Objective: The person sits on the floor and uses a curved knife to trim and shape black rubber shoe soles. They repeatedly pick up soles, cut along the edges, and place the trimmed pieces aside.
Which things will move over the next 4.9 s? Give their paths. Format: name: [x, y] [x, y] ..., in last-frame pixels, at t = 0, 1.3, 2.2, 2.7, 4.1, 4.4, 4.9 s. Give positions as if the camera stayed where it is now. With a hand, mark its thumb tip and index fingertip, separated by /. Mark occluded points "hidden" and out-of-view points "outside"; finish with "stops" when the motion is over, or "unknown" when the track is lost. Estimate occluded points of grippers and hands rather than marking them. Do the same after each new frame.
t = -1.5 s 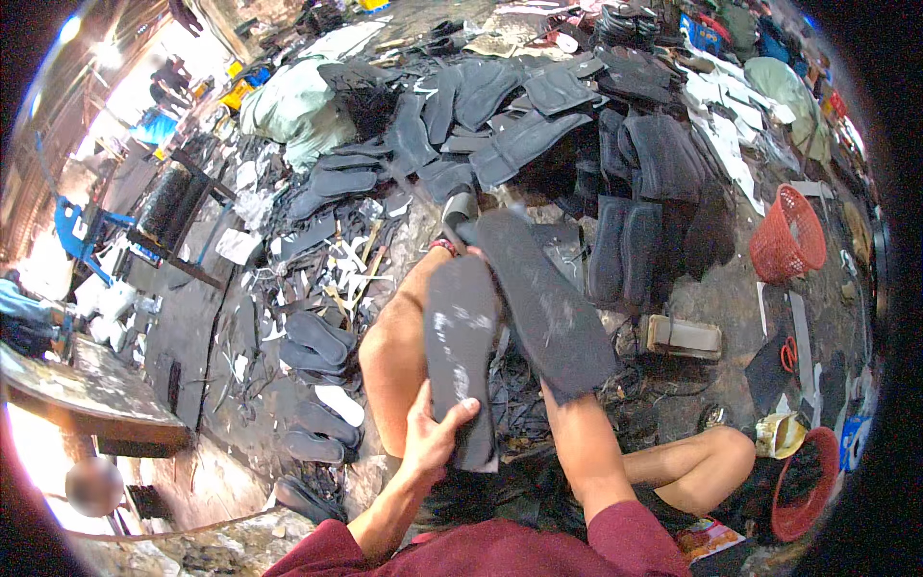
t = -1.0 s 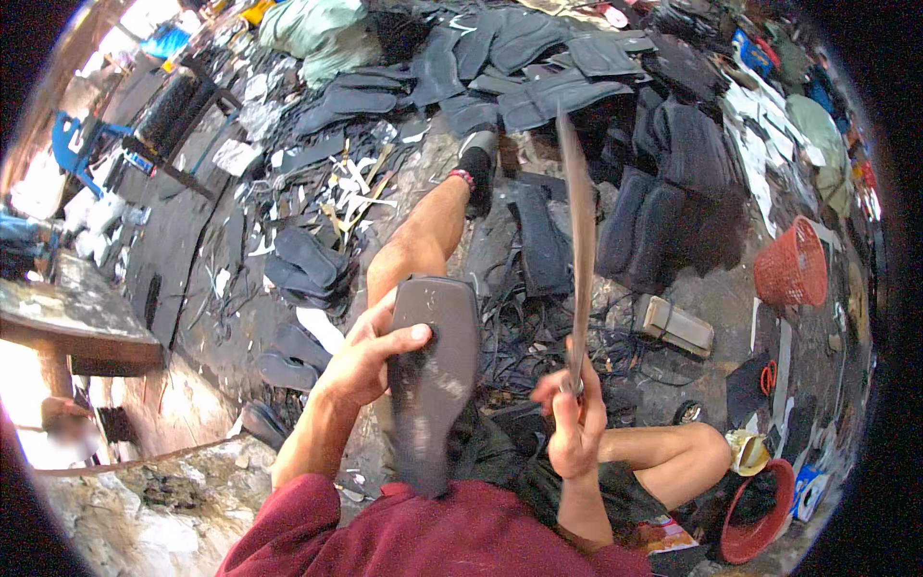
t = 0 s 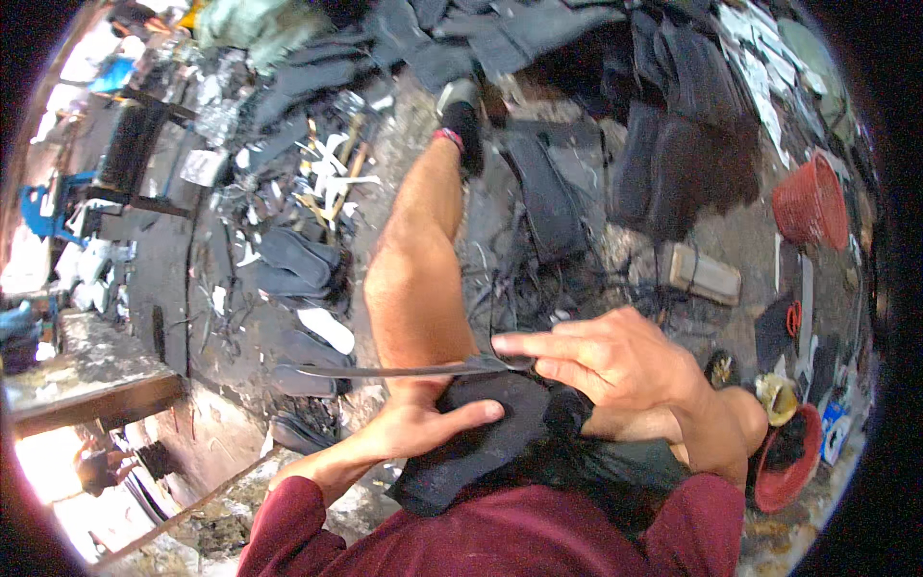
curved knife with wooden handle: [425, 369] [689, 264] [565, 197] [704, 223] [491, 302] [444, 160] [497, 401]
black rubber sole with white scuffs: [473, 440] [285, 319] [291, 293] [468, 234] [445, 310] [472, 314] [440, 433]
left hand: [491, 413]/[494, 380] [325, 337]/[327, 315] [245, 332]/[116, 318] [533, 312]/[518, 280] [476, 385]/[464, 333] [499, 400]/[483, 338] [412, 341]/[436, 341]
right hand: [547, 373]/[515, 344] [690, 342]/[692, 320] [450, 422]/[505, 323] [670, 346]/[686, 291] [562, 381]/[556, 347] [509, 272]/[505, 235] [546, 438]/[544, 411]

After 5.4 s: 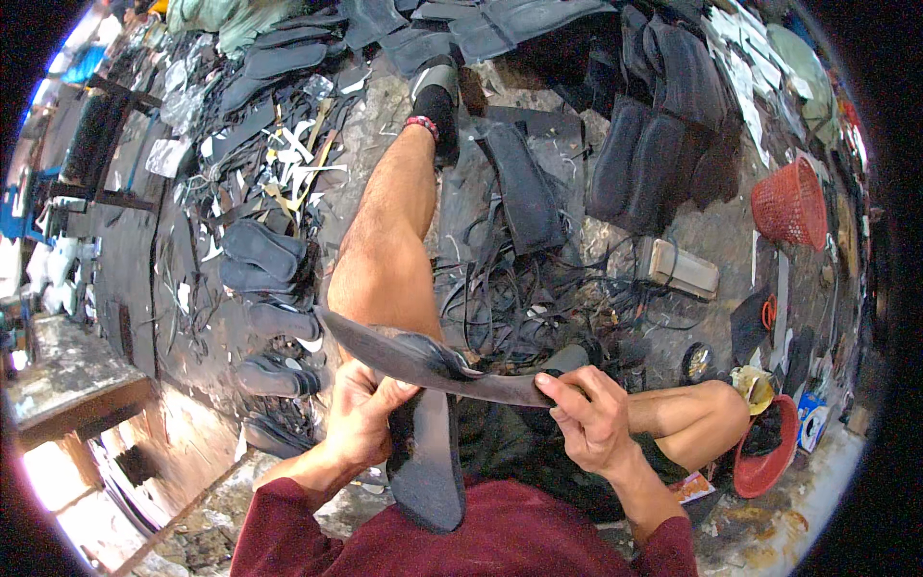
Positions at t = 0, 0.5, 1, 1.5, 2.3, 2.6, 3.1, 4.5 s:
curved knife with wooden handle: [461, 382] [398, 359] [541, 269] [530, 393] [474, 354] [660, 270] [690, 259] [770, 267]
black rubber sole with white scuffs: [427, 440] [437, 435] [441, 281] [463, 324] [456, 341] [456, 320] [582, 314] hidden
black rubber sole with white scuffs: [521, 188] [521, 188] [521, 188] [521, 188] [521, 188] [521, 188] [521, 188] [613, 256]
left hand: [407, 379]/[419, 357] [470, 394]/[469, 363] [489, 338]/[481, 278] [496, 370]/[495, 341] [482, 415]/[482, 378] [502, 408]/[480, 332] [514, 414]/[522, 361] [558, 332]/[536, 316]
right hand: [549, 408]/[538, 379] [508, 355]/[473, 316] [606, 404]/[605, 344] [590, 452]/[590, 425] [541, 417]/[542, 389] [599, 378]/[619, 332] [645, 305]/[645, 287] [681, 270]/[694, 281]

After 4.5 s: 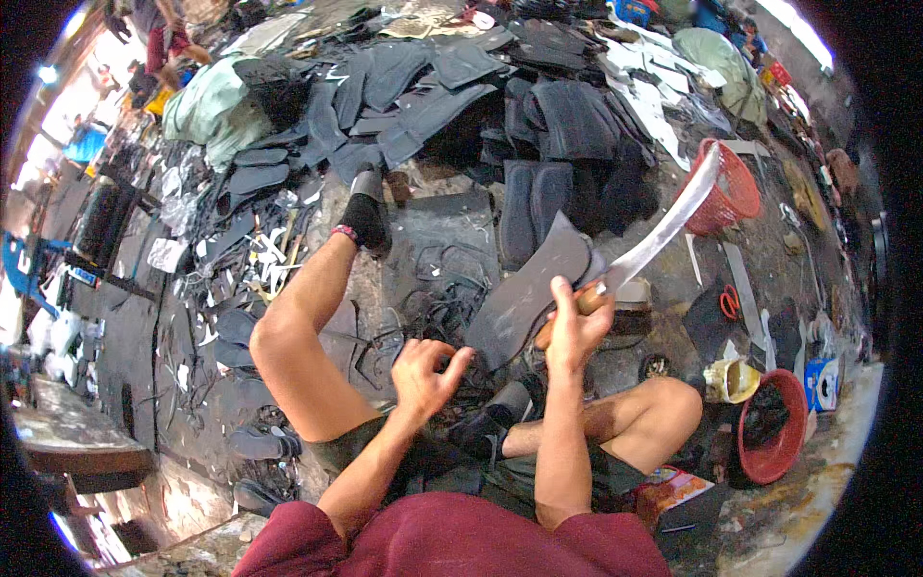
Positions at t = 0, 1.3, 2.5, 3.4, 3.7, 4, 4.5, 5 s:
curved knife with wooden handle: [652, 242] [361, 274] [343, 346] [497, 368] [456, 390] [381, 314] [328, 309] [407, 395]
black rubber sole with white scuffs: [528, 296] [395, 378] [390, 458] [391, 304] [368, 342] [377, 358] [399, 428] [395, 463]
left hand: [473, 360]/[454, 352] [372, 369]/[366, 349] [366, 370]/[374, 364] [399, 291]/[405, 283] [400, 354]/[408, 347] [418, 391]/[411, 370] [332, 360]/[343, 338] [354, 376]/[364, 369]
right hand: [559, 279]/[582, 286] [404, 342]/[397, 309] [380, 340]/[360, 336] [528, 441]/[528, 415] [525, 439]/[517, 412] [443, 380]/[441, 357] [417, 377]/[403, 341] [484, 415]/[463, 386]

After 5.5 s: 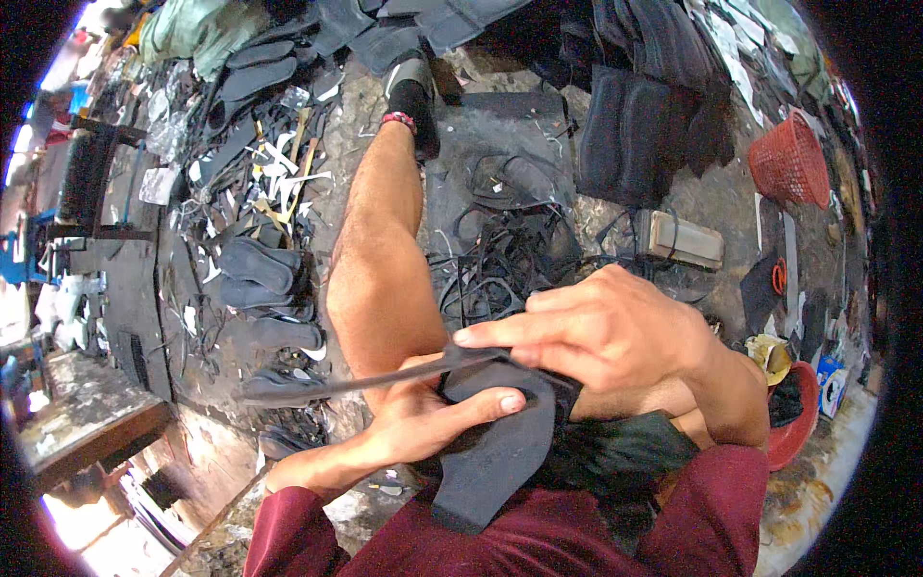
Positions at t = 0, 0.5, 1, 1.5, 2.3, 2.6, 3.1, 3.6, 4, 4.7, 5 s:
curved knife with wooden handle: [397, 375] [634, 238] [532, 348] [641, 195] [701, 267] [713, 267] [702, 274] [728, 298] [585, 389] [475, 298] [433, 204]
black rubber sole with white scuffs: [493, 440] [497, 309] [455, 329] [468, 411] [431, 99] hidden hidden hidden hidden hidden hidden
black rubber sole with white speckles: [603, 130] [603, 130] [603, 130] [603, 130] [603, 130] [603, 130] [598, 120] [555, 223] [437, 281] [429, 314] [430, 302]
black rubber sole with small white mark: [642, 140] [642, 140] [642, 140] [642, 140] [642, 140] [642, 140] [637, 140] [642, 204] [542, 247] [526, 277] [527, 258]
left hand: [513, 405]/[506, 372] [504, 312]/[484, 272] [474, 351]/[461, 311] [492, 383]/[484, 367] [393, 189]/[399, 162] [418, 70]/[392, 58] [610, 144]/[574, 123] [521, 262]/[528, 224] [456, 286]/[445, 262] [460, 328]/[443, 300] [462, 323]/[447, 297]
right hand: [528, 357]/[478, 331] [651, 411]/[656, 359] [614, 416]/[609, 386] [651, 340]/[648, 285] [657, 305]/[646, 299] [664, 306]/[654, 298] [660, 308]/[655, 300] [648, 317]/[656, 298] [611, 443]/[608, 418] [544, 393]/[543, 369] [460, 339]/[465, 303]

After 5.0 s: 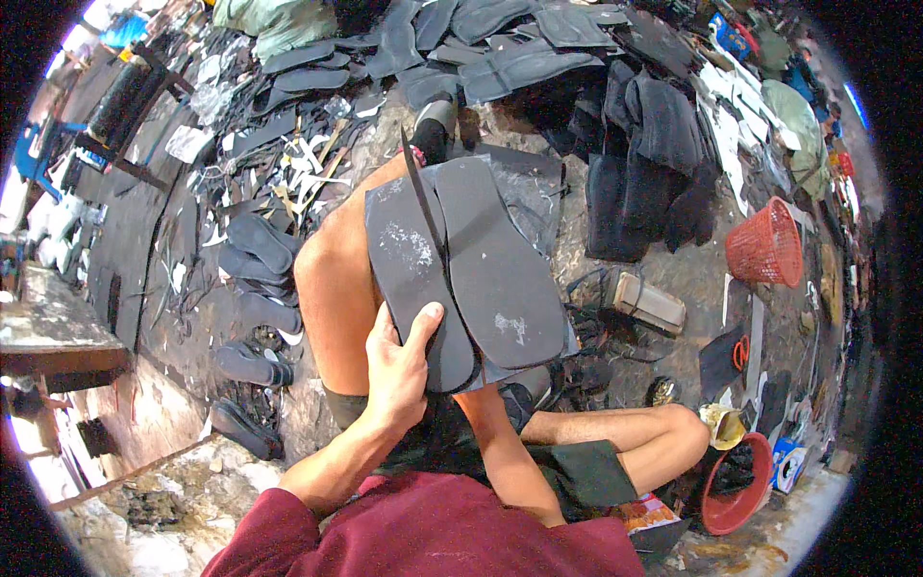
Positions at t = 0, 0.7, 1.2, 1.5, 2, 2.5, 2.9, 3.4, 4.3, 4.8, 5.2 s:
curved knife with wooden handle: [430, 224] [382, 251] [425, 344] [378, 310] [335, 323] [518, 200] [535, 364] [467, 310] [457, 406] [406, 324] [480, 306]
black rubber sole with white speckles: [415, 281] [387, 358] [378, 395] [383, 390] [396, 398] [382, 256] [471, 266] [439, 311] [386, 396] [401, 400] [413, 386]
black rubber sole with small white mark: [498, 264] [513, 358] [491, 396] [532, 405] [558, 357] [527, 341] [508, 332] [490, 322] stops
left hand: [437, 305]/[427, 289] [373, 292]/[381, 282] [378, 332]/[391, 323] [398, 344]/[401, 329] [418, 371]/[420, 347] [396, 356]/[424, 276] [459, 260]/[466, 254] [457, 343]/[435, 314] [373, 323]/[397, 320] [416, 363]/[425, 348] [344, 337]/[410, 340]
right hand: [427, 345]/[438, 312] [470, 377]/[475, 334] [499, 438]/[504, 406] [507, 371]/[496, 331] [455, 317]/[433, 290] [555, 333]/[550, 296] [551, 424]/[558, 392] [518, 392]/[519, 359] [488, 446]/[491, 421] [503, 346]/[486, 301] [526, 311]/[497, 302]

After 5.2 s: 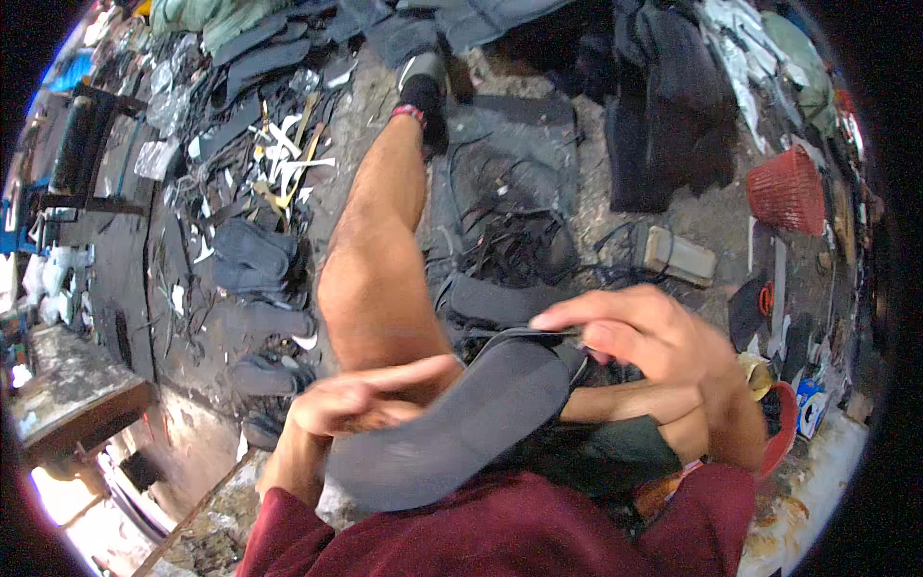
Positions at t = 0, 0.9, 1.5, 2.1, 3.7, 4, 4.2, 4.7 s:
curved knife with wooden handle: [526, 333] [514, 362] [772, 256] [730, 244] [761, 321] [836, 322] [750, 309] [524, 396]
black rubber sole with white speckles: [454, 426] [520, 365] [656, 333] [256, 451] [276, 358] stops
black rubber sole with small white mark: [508, 301] [508, 301] [508, 301] [508, 301] [601, 338] [655, 396] [492, 388] [447, 426]
left hand: [366, 393]/[443, 371] [460, 340]/[466, 320] [524, 391]/[520, 335] [453, 392]/[301, 352] [302, 338]/[268, 334] [637, 435]/[645, 371] [461, 393]/[463, 339] [424, 357]/[443, 342]
right hand: [586, 342]/[545, 321] [575, 426]/[576, 393] [684, 279]/[691, 257] [694, 247]/[683, 216] [672, 346]/[697, 336] [752, 328]/[758, 306] [721, 346]/[727, 316] [573, 439]/[570, 417]

